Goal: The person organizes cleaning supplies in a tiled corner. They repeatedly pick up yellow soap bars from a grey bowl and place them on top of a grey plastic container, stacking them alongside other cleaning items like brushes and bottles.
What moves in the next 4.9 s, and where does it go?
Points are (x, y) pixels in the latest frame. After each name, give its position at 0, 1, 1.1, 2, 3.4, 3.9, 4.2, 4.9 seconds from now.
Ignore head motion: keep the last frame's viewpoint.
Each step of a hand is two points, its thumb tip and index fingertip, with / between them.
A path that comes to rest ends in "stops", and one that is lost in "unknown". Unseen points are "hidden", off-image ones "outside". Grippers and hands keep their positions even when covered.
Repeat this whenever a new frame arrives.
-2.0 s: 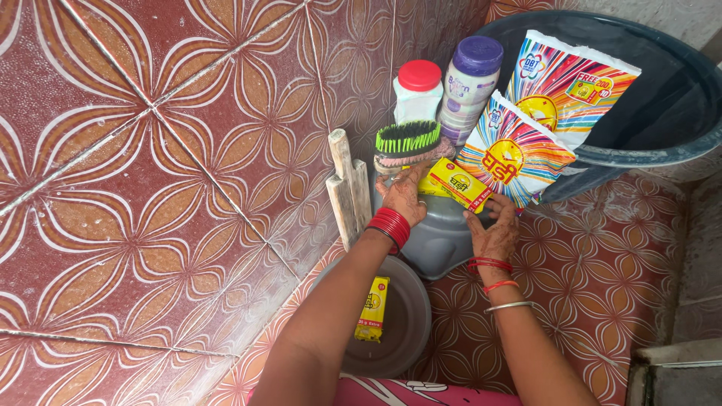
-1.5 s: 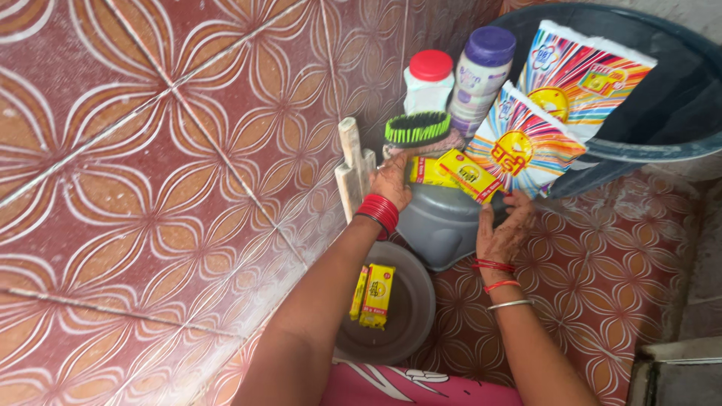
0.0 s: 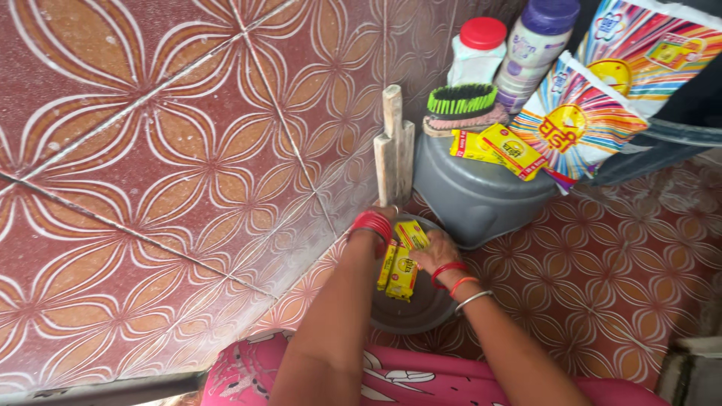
yellow wrapped soap bar: (412, 236) (489, 132) (487, 133) (493, 126) (487, 131) stops
yellow wrapped soap bar: hidden hidden hidden hidden (409, 260) (415, 254) (414, 254) (400, 214)
left hand: (396, 209)/(396, 218) (458, 130)/(457, 132) (462, 133)/(460, 130) (469, 140)/(454, 123) (400, 245)/(395, 246) (398, 249)/(389, 246) (394, 239)/(394, 250) (390, 195)/(386, 185)
right hand: (412, 252)/(429, 238) (509, 168)/(527, 136) (508, 171)/(525, 137) (514, 170)/(526, 136) (417, 259)/(417, 253) (404, 274)/(426, 248) (405, 270)/(418, 250) (411, 221)/(409, 230)

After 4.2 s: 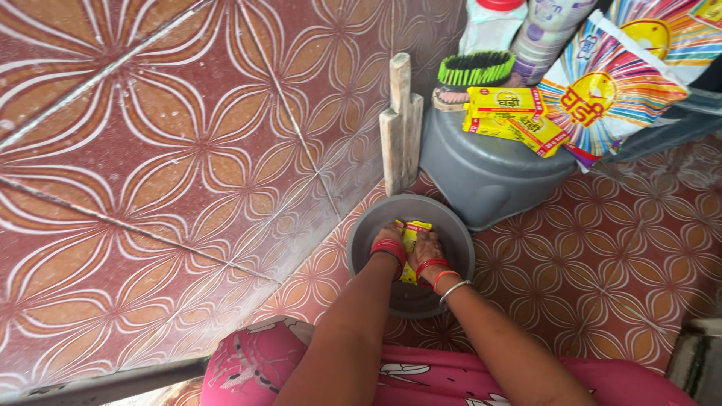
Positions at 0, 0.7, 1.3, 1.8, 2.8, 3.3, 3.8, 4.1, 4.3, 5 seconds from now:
yellow wrapped soap bar: (415, 236) (402, 197) (532, 127) (575, 104) (553, 101) (563, 105) (565, 109) (565, 110) (553, 113) (553, 113)
left hand: (394, 221)/(394, 232) (391, 176)/(387, 165) (503, 96)/(500, 102) (521, 95)/(530, 90) (484, 150)/(498, 113) (482, 147)/(497, 111) (476, 147)/(488, 109) (468, 144)/(475, 105) (464, 143)/(471, 104) (449, 168)/(436, 130)
right hand: (406, 253)/(420, 232) (413, 202)/(411, 212) (516, 152)/(535, 123) (558, 135)/(587, 102) (533, 134)/(569, 111) (532, 144)/(577, 123) (535, 149)/(577, 135) (538, 148)/(583, 138) (547, 147)/(586, 141) (493, 179)/(537, 150)

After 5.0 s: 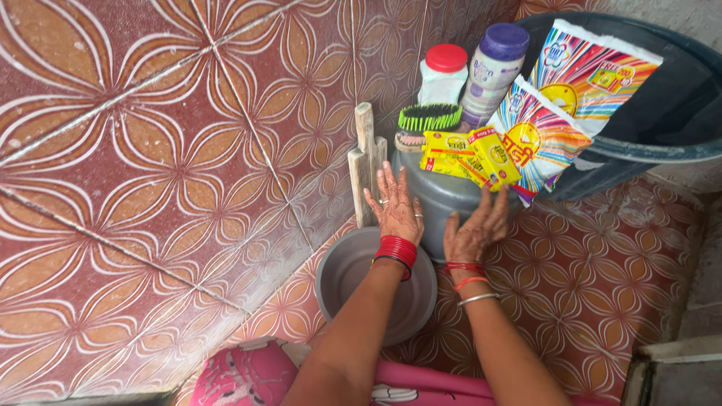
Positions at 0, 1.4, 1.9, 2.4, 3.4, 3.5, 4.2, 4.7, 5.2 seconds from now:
yellow wrapped soap bar: hidden (386, 280) (385, 275) (378, 282) (451, 168) (465, 161) (469, 124) (464, 123) (459, 131)
left hand: (415, 203)/(401, 168) (383, 287)/(379, 284) (369, 254)/(368, 265) (377, 274)/(375, 279) (426, 152)/(427, 151) (440, 147)/(441, 141) (447, 138)/(430, 132) (448, 138)/(426, 125) (443, 145)/(423, 130)
right hand: (453, 213)/(489, 187) (388, 286)/(398, 263) (374, 296)/(376, 269) (374, 299)/(394, 267) (464, 183)/(484, 150) (480, 177)/(499, 142) (486, 129)/(492, 106) (484, 136)/(492, 109) (493, 149)/(502, 119)

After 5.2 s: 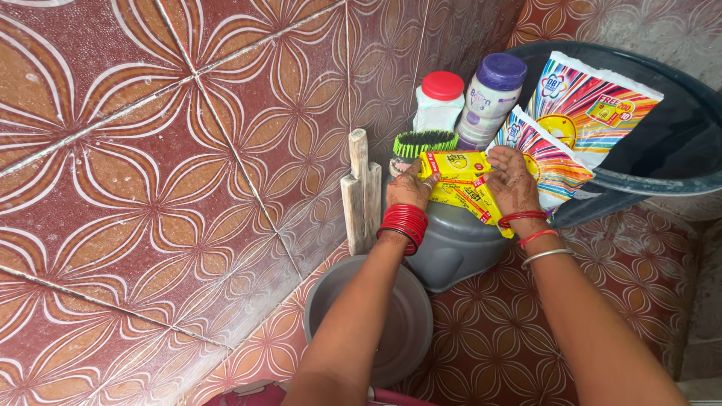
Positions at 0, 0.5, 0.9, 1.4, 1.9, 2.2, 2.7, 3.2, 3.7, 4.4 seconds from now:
yellow wrapped soap bar: (450, 178) (450, 178) (450, 178) (450, 178) (450, 178) (450, 178) (450, 178) (450, 178) (450, 178) (435, 176)
yellow wrapped soap bar: (500, 212) (494, 195) (499, 199) (483, 216) (445, 225) (457, 226) (471, 222) (468, 217) stops
yellow wrapped soap bar: (456, 165) (454, 167) (454, 167) (454, 167) (454, 167) (454, 167) (454, 167) (454, 167) (454, 167) (440, 160)
left hand: (438, 175)/(417, 158) (413, 195)/(409, 182) (410, 204)/(411, 195) (406, 207)/(408, 198) (420, 206)/(426, 208) (426, 209)/(424, 210) (441, 213)/(436, 216) (441, 214)/(435, 209) (406, 203)/(409, 199) (417, 197)/(411, 170)
right hand: (487, 179)/(496, 151) (485, 189)/(490, 182) (483, 216)/(509, 178) (477, 233)/(482, 196) (443, 241)/(437, 210) (466, 225)/(476, 212) (510, 219)/(513, 213) (485, 232)/(503, 219) (530, 214)/(538, 202) (455, 161)/(459, 136)

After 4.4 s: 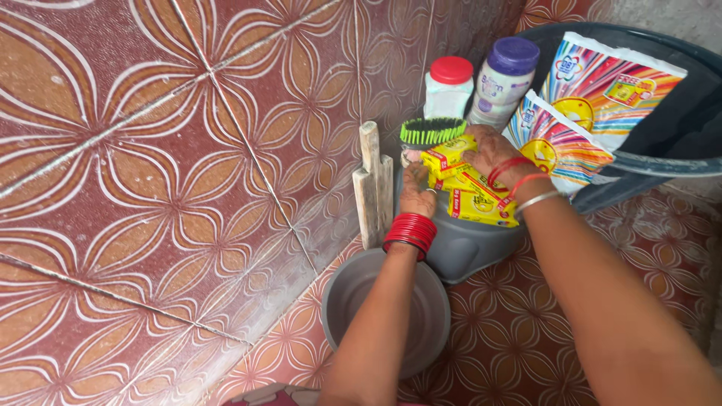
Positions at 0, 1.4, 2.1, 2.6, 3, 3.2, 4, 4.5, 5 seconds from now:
yellow wrapped soap bar: (443, 169) (443, 166) (443, 165) (436, 175) (439, 174) (437, 175) (439, 172) (438, 174) (427, 183)
yellow wrapped soap bar: (449, 152) (490, 152) (510, 173) (498, 177) (497, 178) (497, 179) (502, 185) (504, 181) (498, 189)
left hand: (426, 191)/(419, 164) (430, 183)/(422, 150) (435, 187)/(410, 162) (443, 202)/(407, 185) (444, 206)/(414, 174) (442, 204)/(405, 174) (440, 194)/(400, 168) (427, 189)/(407, 181) (413, 189)/(400, 182)
right hand: (462, 153)/(466, 128) (485, 173)/(513, 165) (498, 191)/(538, 185) (487, 196)/(527, 183) (489, 198)/(524, 177) (495, 209)/(524, 179) (492, 200)/(524, 179) (508, 194)/(527, 179) (491, 203)/(516, 178)

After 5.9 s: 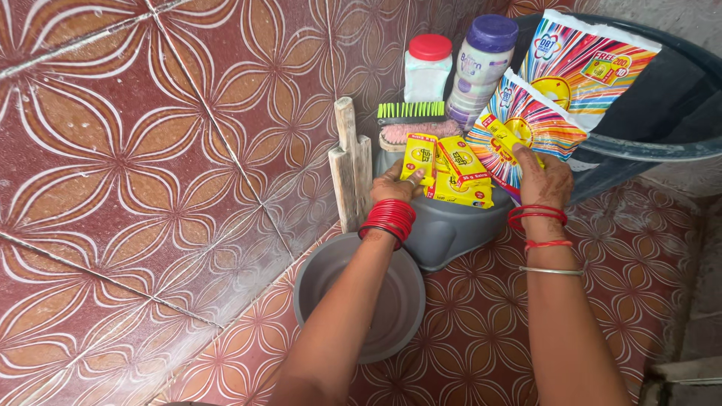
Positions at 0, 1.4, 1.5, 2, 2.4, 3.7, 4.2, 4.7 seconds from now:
yellow wrapped soap bar: (508, 139) (471, 156) (471, 157) (453, 149) stops
yellow wrapped soap bar: (370, 296) (370, 296) (370, 296) (370, 296) (370, 296) (368, 272) (368, 278) (373, 251)
left hand: (421, 171)/(406, 160) (405, 175)/(398, 159) (400, 177)/(397, 160) (398, 189)/(414, 148) (401, 188)/(402, 148) (363, 275)/(357, 271) (364, 291)/(351, 283) (368, 253)/(375, 250)
right hand: (520, 146)/(528, 156) (463, 176)/(499, 158) (467, 172)/(500, 156) (465, 163)/(478, 136) (472, 168)/(475, 142) (380, 252)/(374, 250) (386, 255)/(381, 251) (389, 219)/(385, 212)

